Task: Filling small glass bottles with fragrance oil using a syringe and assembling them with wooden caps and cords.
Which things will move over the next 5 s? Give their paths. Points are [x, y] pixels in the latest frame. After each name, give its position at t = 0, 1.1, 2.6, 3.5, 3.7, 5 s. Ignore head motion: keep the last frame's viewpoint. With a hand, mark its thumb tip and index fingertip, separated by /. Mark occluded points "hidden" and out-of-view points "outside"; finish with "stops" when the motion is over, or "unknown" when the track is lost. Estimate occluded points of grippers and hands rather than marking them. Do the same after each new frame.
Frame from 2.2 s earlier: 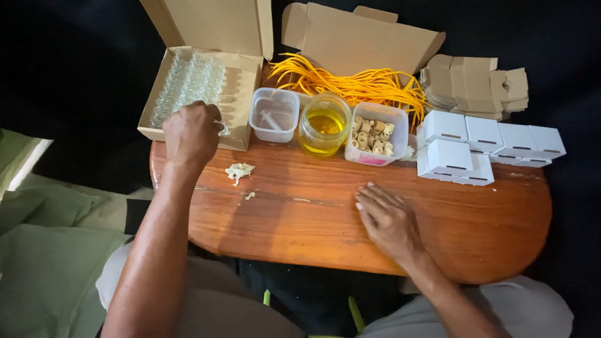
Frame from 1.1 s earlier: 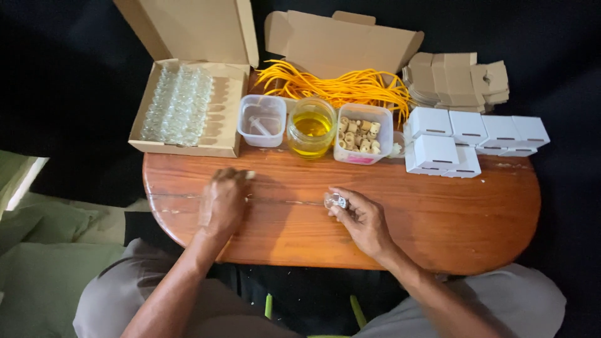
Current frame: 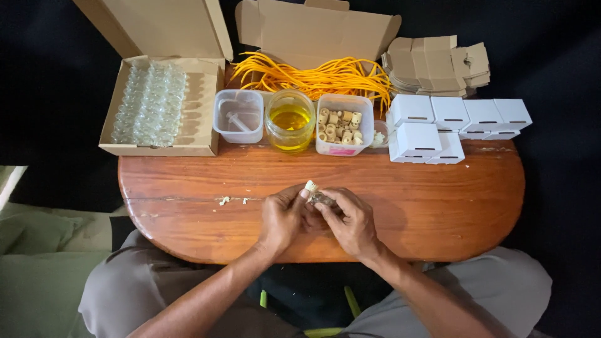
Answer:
small glass bottle: [321, 198] [327, 190] [310, 173] stops
crumpled tissue: [310, 188] [223, 193] [194, 184] stops
plastic syringe: [239, 122] [239, 122] [239, 122] [239, 122] [239, 122] [289, 93]
left hand: [308, 190]/[316, 190] [218, 196]/[209, 195] [311, 181]/[314, 170] [312, 183]/[309, 176] [310, 184]/[306, 178] [276, 111]/[267, 93]
right hand: [317, 203]/[320, 190] [326, 196]/[328, 181] [344, 175]/[331, 171] [334, 92]/[313, 83] [277, 93]/[248, 75] [290, 91]/[282, 67]

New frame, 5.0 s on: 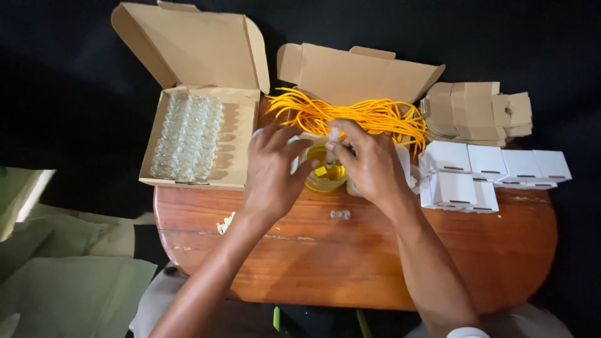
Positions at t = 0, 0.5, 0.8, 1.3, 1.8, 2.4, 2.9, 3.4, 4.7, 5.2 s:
small glass bottle: [340, 215] [340, 215] [340, 215] [340, 215] [340, 215] [340, 215] [340, 215] [340, 215] [337, 214] [359, 231]
plastic syringe: [332, 146] [328, 143] [324, 151] [327, 152] [329, 150] [331, 148] [333, 147] [336, 145] [360, 134] [417, 208]
left hand: [318, 162]/[311, 144] [328, 154]/[322, 143] [323, 156]/[320, 150] [321, 164]/[318, 152] [327, 156]/[319, 150] [329, 155]/[321, 151] [326, 157]/[322, 152] [329, 152]/[324, 145] [335, 221]/[337, 210] [366, 240]/[363, 229]
right hand: [334, 144]/[329, 121] [332, 141]/[327, 124] [329, 151]/[327, 141] [338, 155]/[334, 148] [337, 149]/[337, 144] [339, 142]/[341, 141] [339, 137]/[338, 131] [344, 146]/[339, 109] [361, 136]/[384, 86] [423, 209]/[432, 181]

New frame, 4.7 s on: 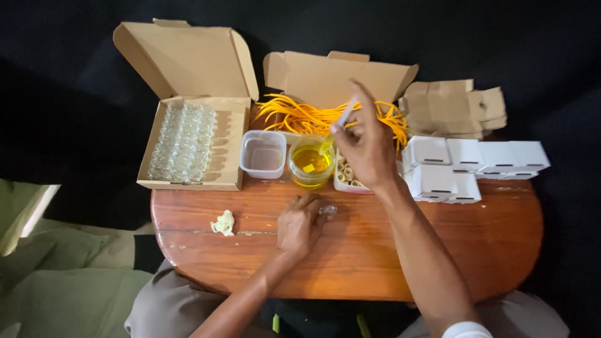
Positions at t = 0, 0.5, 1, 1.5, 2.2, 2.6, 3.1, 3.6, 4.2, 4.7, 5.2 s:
small glass bottle: [327, 211] [346, 225] [354, 235] stops
plastic syringe: [336, 128] [398, 198] [396, 214] [391, 214] [388, 214] [385, 216] stops
left hand: [325, 218]/[326, 206] [353, 232]/[350, 222] [359, 243]/[357, 230] [359, 245]/[357, 234] stops
right hand: [338, 129]/[354, 82] [402, 196]/[410, 171] [395, 216]/[435, 180] [388, 217]/[425, 181] [382, 219]/[417, 184] [383, 220]/[412, 186] [378, 221]/[404, 187] [378, 221]/[403, 189] stops

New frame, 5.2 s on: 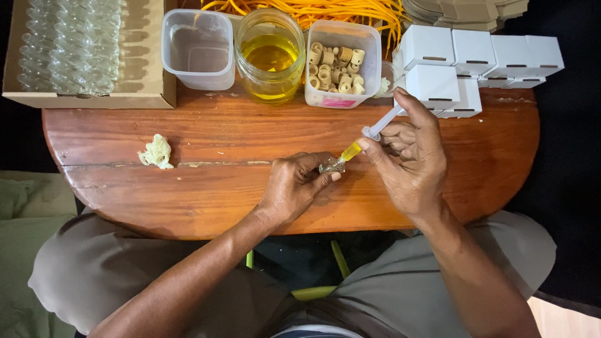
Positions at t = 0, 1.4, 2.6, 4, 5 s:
right hand: [362, 141]/[397, 95] [360, 143]/[391, 99] [361, 143]/[388, 102] [362, 143]/[384, 108] [363, 143]/[381, 113]

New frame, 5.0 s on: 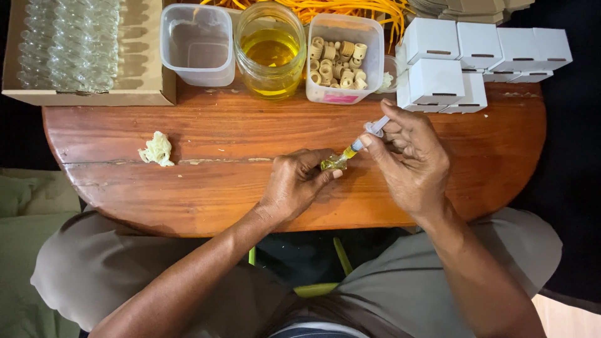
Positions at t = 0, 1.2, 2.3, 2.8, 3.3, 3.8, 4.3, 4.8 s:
small glass bottle: [333, 163] [333, 163] [332, 163] [332, 163] [332, 159] [310, 131] stops
plastic syringe: [365, 137] [363, 139] [361, 141] [360, 142] [368, 142] [382, 134] [374, 60] [270, 10]
left hand: [340, 171]/[338, 156] [339, 171]/[338, 156] [340, 171]/[337, 156] [340, 171]/[337, 155] [338, 162]/[336, 148] [308, 141]/[308, 125] [273, 94]/[275, 61] [259, 31]/[257, 11]
right hand: [365, 140]/[384, 108] [365, 140]/[382, 111] [364, 140]/[378, 113] [366, 137]/[376, 118] [373, 139]/[384, 120] [392, 132]/[404, 109] [386, 50]/[403, 19] [271, 4]/outside

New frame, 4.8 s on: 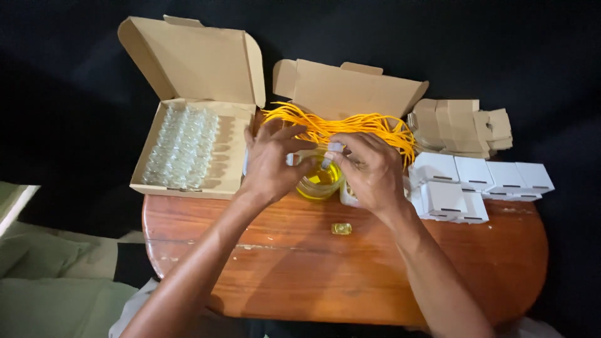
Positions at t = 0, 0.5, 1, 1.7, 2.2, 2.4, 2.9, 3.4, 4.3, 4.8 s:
left hand: [315, 161]/[315, 148] [330, 168]/[323, 157] [326, 164]/[316, 160] [323, 165]/[314, 159] [324, 164]/[316, 161] [325, 165]/[319, 163] [325, 152]/[328, 152] [331, 161]/[328, 157] [317, 171]/[313, 166] [316, 168]/[314, 165]
right hand: [330, 153]/[331, 139] [329, 149]/[323, 142] [328, 154]/[320, 151] [322, 159]/[325, 161] [323, 156]/[324, 156] [326, 149]/[321, 146] [339, 137]/[334, 133] [342, 133]/[337, 130] [325, 157]/[324, 155] [325, 145]/[323, 140]

